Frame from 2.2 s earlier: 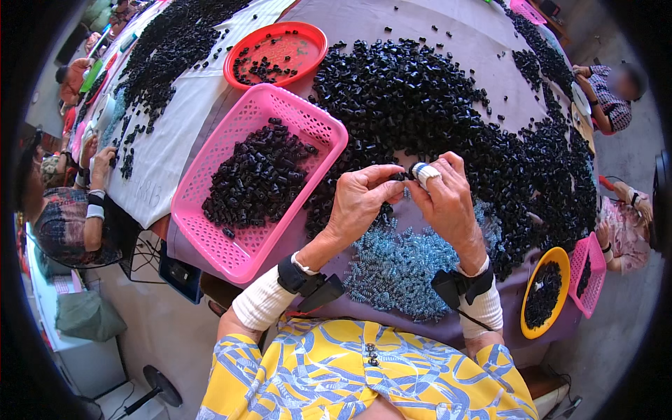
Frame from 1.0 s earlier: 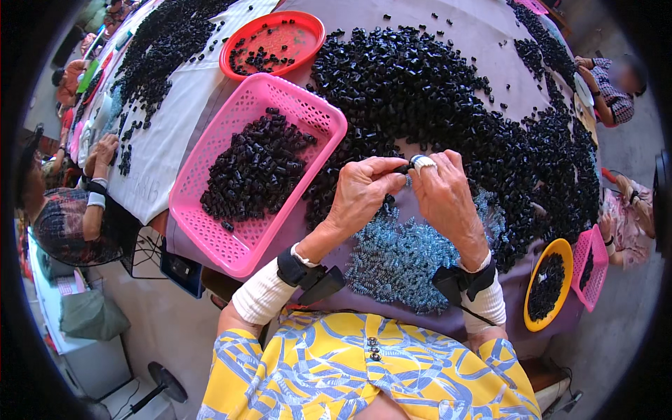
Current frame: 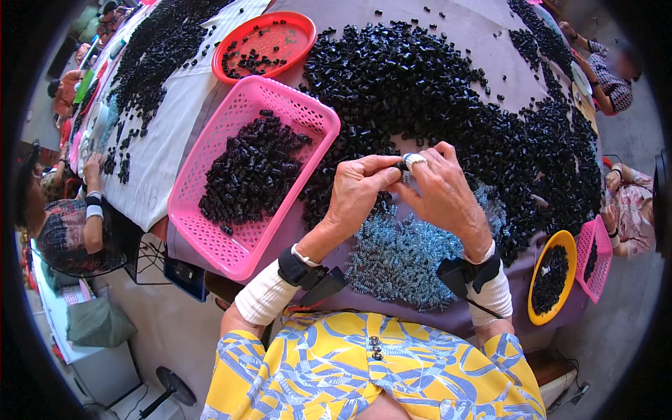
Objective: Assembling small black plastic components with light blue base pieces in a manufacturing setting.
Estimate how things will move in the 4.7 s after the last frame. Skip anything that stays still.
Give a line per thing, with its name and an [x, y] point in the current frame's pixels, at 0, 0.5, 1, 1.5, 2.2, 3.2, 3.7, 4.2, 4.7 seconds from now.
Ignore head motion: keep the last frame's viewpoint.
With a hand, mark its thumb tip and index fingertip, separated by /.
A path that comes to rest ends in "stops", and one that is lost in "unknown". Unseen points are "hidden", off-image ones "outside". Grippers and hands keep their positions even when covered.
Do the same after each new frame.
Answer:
small black plastic clip: hidden hidden hidden hidden hidden [386, 158] [396, 173] [394, 173] [378, 158]
left hand: [394, 172]/[401, 162] [388, 162]/[398, 170] [377, 151]/[394, 170] [334, 136]/[354, 139] [330, 144]/[343, 149] [377, 159]/[383, 150] [394, 181]/[397, 167] [390, 179]/[394, 163] [377, 163]/[380, 151]
right hand: [402, 181]/[411, 175] [395, 174]/[410, 168] [397, 173]/[414, 174] [414, 158]/[432, 149] [399, 174]/[403, 167] [407, 181]/[413, 175] [408, 173]/[417, 164] [403, 171]/[408, 157] [401, 171]/[409, 163]

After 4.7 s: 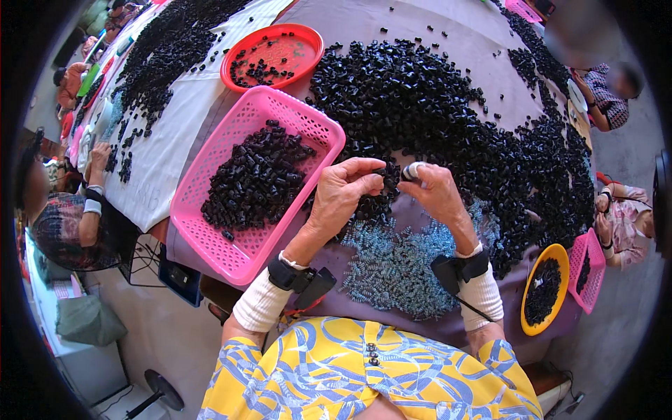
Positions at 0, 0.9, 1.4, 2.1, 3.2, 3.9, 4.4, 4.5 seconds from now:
small black plastic clip: [380, 172] [383, 175] [393, 172] [394, 173] [400, 176] stops
left hand: [379, 177]/[382, 165] [378, 178]/[381, 168] [387, 177]/[389, 167] [394, 179]/[396, 167] [392, 184]/[397, 171] [391, 184]/[396, 171] [389, 187]/[397, 175] [386, 187]/[396, 174]
right hand: [400, 185]/[409, 178] [398, 189]/[403, 184] [410, 182]/[411, 181] [412, 176]/[418, 168] [411, 181]/[415, 172] [411, 183]/[413, 178] [410, 188]/[413, 185] [409, 189]/[412, 186]

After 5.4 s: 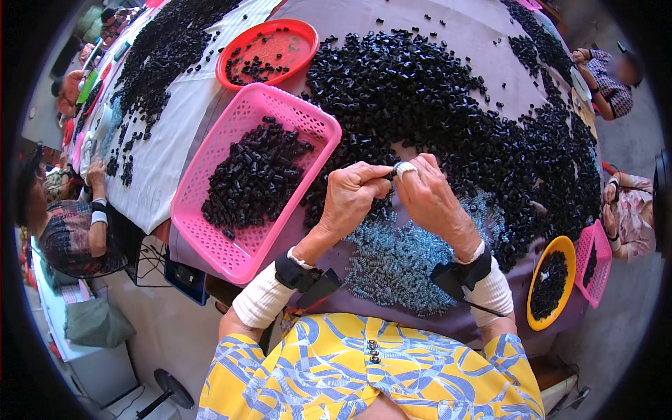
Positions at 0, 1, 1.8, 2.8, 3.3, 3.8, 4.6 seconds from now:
small black plastic clip: [390, 175] [399, 169] [400, 170] [402, 166] [401, 167] [400, 165] [405, 169]
left hand: [382, 184]/[390, 171] [391, 177]/[396, 164] [397, 180]/[400, 167] [394, 167]/[400, 159] [394, 168]/[400, 162] [399, 172]/[401, 160] [397, 179]/[404, 161]
right hand: [402, 183]/[406, 182] [408, 173]/[414, 175] [411, 174]/[412, 166] [407, 182]/[416, 171] [414, 176]/[416, 175] [410, 169]/[415, 162] [416, 175]/[420, 170]

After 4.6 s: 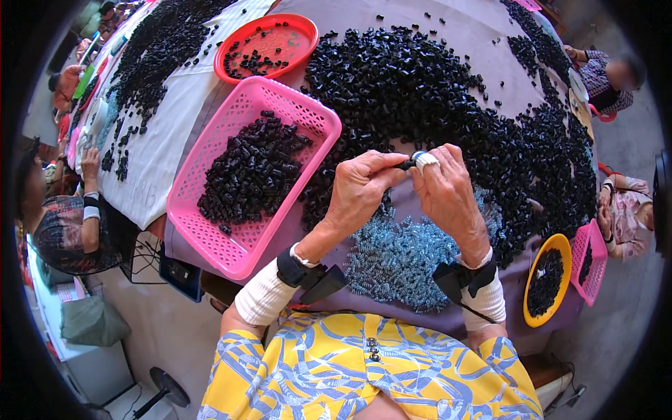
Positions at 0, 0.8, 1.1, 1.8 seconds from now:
left hand: [396, 174]/[404, 156] [393, 180]/[404, 169] [400, 173]/[406, 162] [391, 166]/[398, 172]
right hand: [415, 171]/[420, 166] [417, 181]/[419, 180] [415, 178]/[420, 175] [395, 178]/[411, 172]

